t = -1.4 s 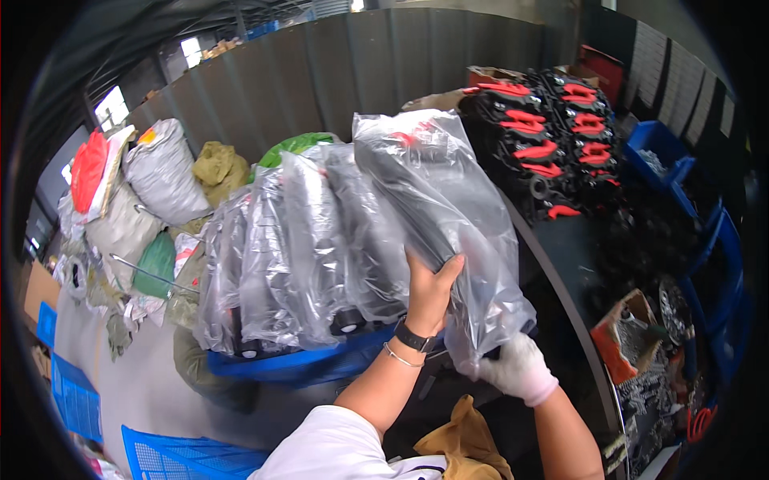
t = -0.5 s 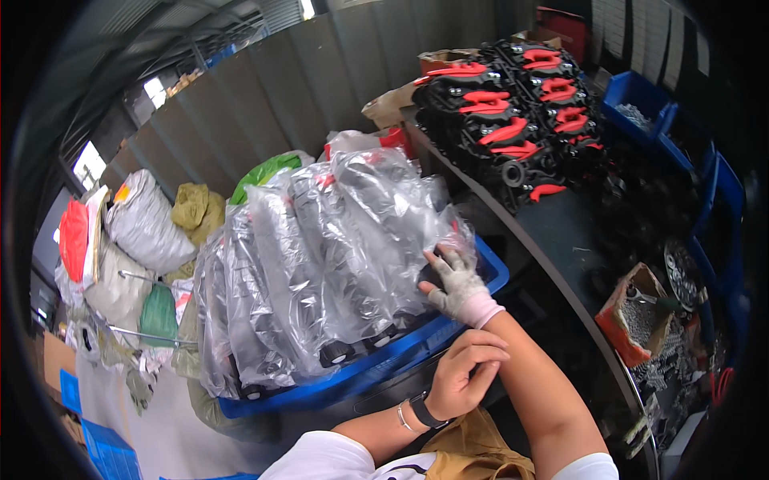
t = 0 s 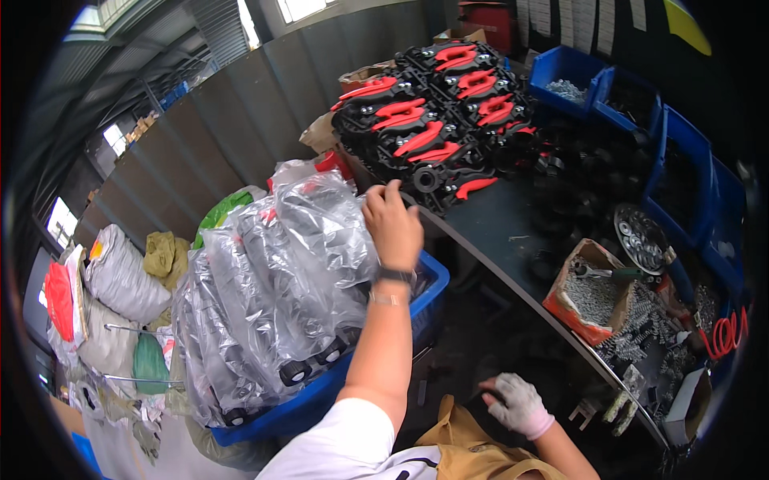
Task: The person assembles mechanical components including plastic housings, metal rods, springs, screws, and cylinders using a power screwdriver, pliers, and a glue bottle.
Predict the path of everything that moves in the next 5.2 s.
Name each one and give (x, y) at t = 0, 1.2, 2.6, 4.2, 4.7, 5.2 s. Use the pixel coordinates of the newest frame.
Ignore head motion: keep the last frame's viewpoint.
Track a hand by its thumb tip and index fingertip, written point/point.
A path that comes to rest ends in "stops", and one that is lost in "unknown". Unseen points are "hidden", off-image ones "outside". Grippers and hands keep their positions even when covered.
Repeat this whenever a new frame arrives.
black gun handle with red trigger: (447, 188) (612, 396) (623, 387) (603, 383) (616, 414) (614, 413)
small black sleeve with spring: hidden (641, 399) (650, 377) (634, 364) (641, 407) hidden
left hand: (417, 211)/(400, 184) (618, 404)/(624, 377) (641, 394)/(642, 367) (635, 364)/(636, 364) (637, 406)/(645, 396) (618, 420)/(632, 401)
right hand: (485, 399)/(485, 386) (641, 404)/(650, 388) (649, 402)/(656, 400) (710, 355)/(714, 356) (620, 467)/(632, 457) (620, 463)/(631, 462)

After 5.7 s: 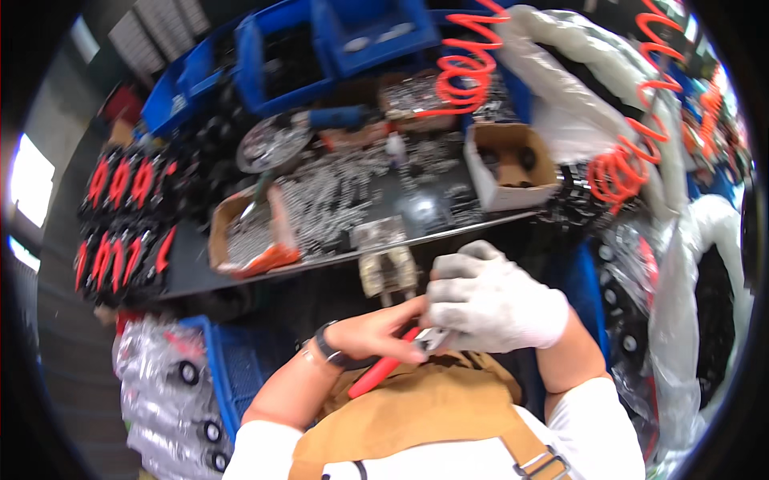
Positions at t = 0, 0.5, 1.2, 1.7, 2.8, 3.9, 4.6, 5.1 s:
black gun handle with red trigger: (415, 340) (452, 317) (430, 268) (388, 257) (153, 220) (210, 283) (205, 236) (236, 160)
silver metal release plate: (433, 338) (463, 321) (435, 244) (399, 236) (200, 226) hidden hidden hidden
long metal rod: hidden hidden (562, 236) (584, 304) (310, 260) (268, 339) (293, 311) (381, 335)
left hand: (425, 355)/(451, 298) (451, 340)/(467, 299) (433, 270)/(439, 233) (398, 261)/(392, 220) (202, 245)/(170, 197) (262, 314)/(227, 281) (255, 269)/(222, 233) (357, 220)/(323, 194)
right hand: (450, 342)/(439, 318) (576, 193)/(585, 203) (591, 288)/(596, 279) (576, 373)/(576, 362) (435, 323)/(436, 320) (353, 116)/(352, 110) (334, 97)/(335, 90) (436, 140)/(357, 110)

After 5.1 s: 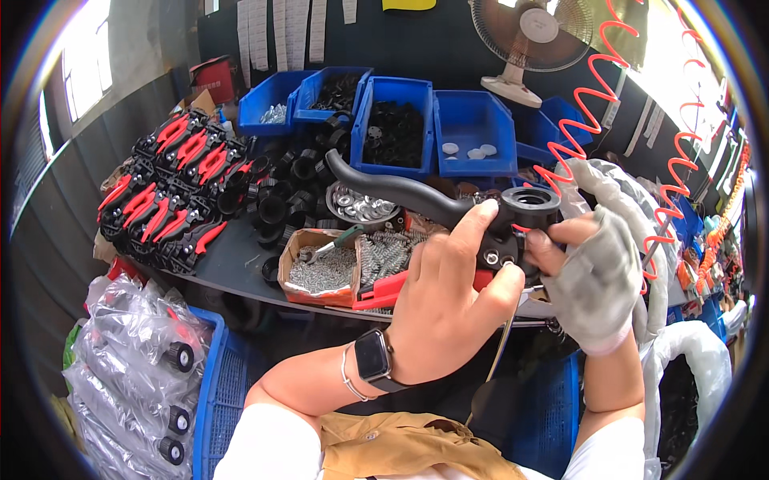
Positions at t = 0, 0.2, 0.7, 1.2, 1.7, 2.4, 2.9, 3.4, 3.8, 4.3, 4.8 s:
black gun handle with red trigger: (493, 234) (506, 233) (455, 313) (432, 365) (440, 366) (434, 357) (438, 367) stops
long metal rod: (500, 348) (513, 341) (483, 383) (438, 340) (444, 342) hidden hidden hidden hidden hidden hidden
black plastic cylinder cap: hidden hidden hidden hidden hidden (271, 204) (307, 229) (433, 329) (444, 329) stops
small white glue bottle: (461, 248) (461, 248) (461, 248) (461, 248) (461, 248) (461, 248) (461, 248) (461, 248) (465, 250) (492, 288) (485, 297)
left hand: (494, 285)/(510, 266) (503, 288)/(521, 267) (427, 392)/(449, 384) (436, 408)/(465, 400) (435, 411)/(449, 400) (259, 215)/(261, 208) (280, 238)/(300, 232) (436, 354)/(413, 332) (440, 323)/(427, 281) (404, 155)/(403, 154) (400, 155)/(400, 153)
right hand: (549, 257)/(542, 237) (556, 267)/(563, 243) (472, 352)/(454, 342) (456, 359)/(455, 353) (412, 289)/(408, 282) (447, 340)/(445, 318) (558, 277)/(559, 267) (456, 329)/(455, 319) (463, 259)/(472, 249) (481, 299)/(491, 286) (475, 310)/(485, 291)

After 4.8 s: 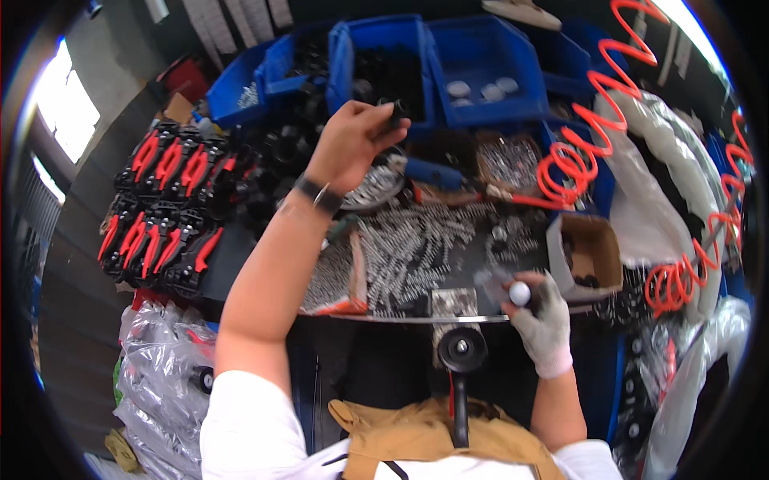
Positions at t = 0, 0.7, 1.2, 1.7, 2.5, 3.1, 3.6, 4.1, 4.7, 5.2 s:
small white glue bottle: (519, 293) (493, 355) (492, 357) (487, 363) (481, 369) (505, 218) (486, 221) stops
black threaded plug: (390, 116) (458, 367) (462, 365) (459, 367) (460, 365) (452, 347) hidden hidden hidden hidden
blue pneumatic power screwdriver: (433, 174) (433, 174) (433, 174) (433, 174) (433, 174) (433, 174) (432, 172) (451, 244) (536, 379) (524, 367)
left hand: (385, 114)/(387, 111) (463, 384)/(457, 352) (462, 385)/(452, 352) (462, 386)/(454, 357) (444, 360)/(450, 360) (445, 361)/(442, 329) (463, 361)/(476, 332) (482, 361)/(476, 327) (487, 365)/(465, 329) (493, 363)/(467, 323)
right hand: (508, 308)/(520, 283) (511, 343)/(505, 337) (512, 347)/(506, 345) (510, 352)/(503, 348) (505, 358)/(497, 357) (495, 234)/(506, 218) (447, 171)/(462, 153) (465, 258)/(453, 215) (529, 387)/(531, 346) (525, 373)/(523, 333)

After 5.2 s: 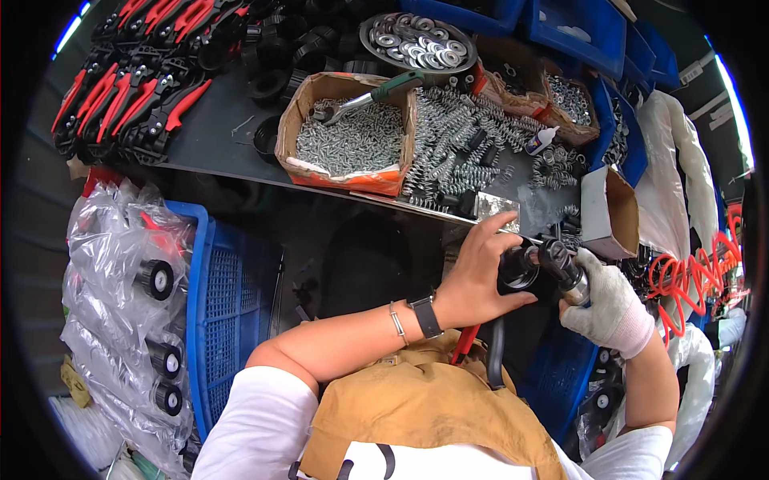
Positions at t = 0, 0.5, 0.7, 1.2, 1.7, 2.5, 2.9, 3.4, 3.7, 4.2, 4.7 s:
blue pneumatic power screwdriver: (583, 300) (577, 303) (574, 300) (582, 290) (595, 331) (583, 290) (597, 276) (511, 69) (517, 57) (520, 63) (520, 63)
left hand: (523, 292)/(519, 239) (532, 291)/(512, 249) (533, 289)/(512, 249) (523, 296)/(510, 250) (531, 300)/(517, 245) (519, 295)/(514, 246) (517, 290)/(503, 236) (533, 274)/(542, 229) (535, 277)/(543, 233) (522, 269)/(531, 237) (569, 94)/(576, 33)
right hand: (567, 309)/(570, 265) (559, 316)/(568, 277) (559, 313)/(568, 280) (568, 305)/(572, 281) (574, 328)/(582, 276) (568, 301)/(564, 267) (587, 292)/(584, 259) (481, 76)/(475, 46) (527, 69)/(515, 35) (429, 272)/(425, 258) (587, 174)/(593, 177)

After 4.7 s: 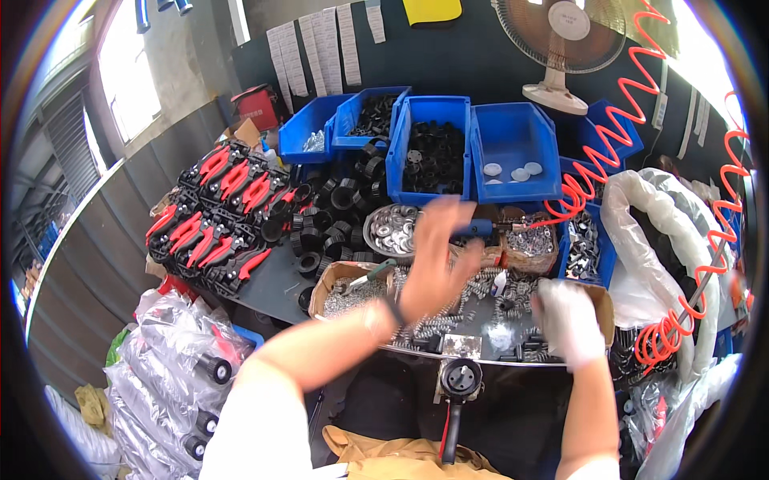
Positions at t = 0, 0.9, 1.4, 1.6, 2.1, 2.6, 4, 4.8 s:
white plastic disc: hidden hidden (411, 136) (375, 187) hidden hidden hidden (470, 373)
left hand: (480, 254)/(469, 210) (530, 183)/(527, 179) (410, 127)/(408, 120) (381, 177)/(381, 165) (386, 231)/(397, 224) (395, 209)/(393, 207) (489, 392)/(495, 359) (476, 389)/(466, 347)
right hand: (536, 300)/(544, 300) (495, 345)/(495, 334) (477, 384)/(477, 377) (475, 379)/(473, 373) (498, 391)/(489, 370) (499, 368)/(492, 367) (534, 243)/(536, 239) (470, 397)/(468, 369)

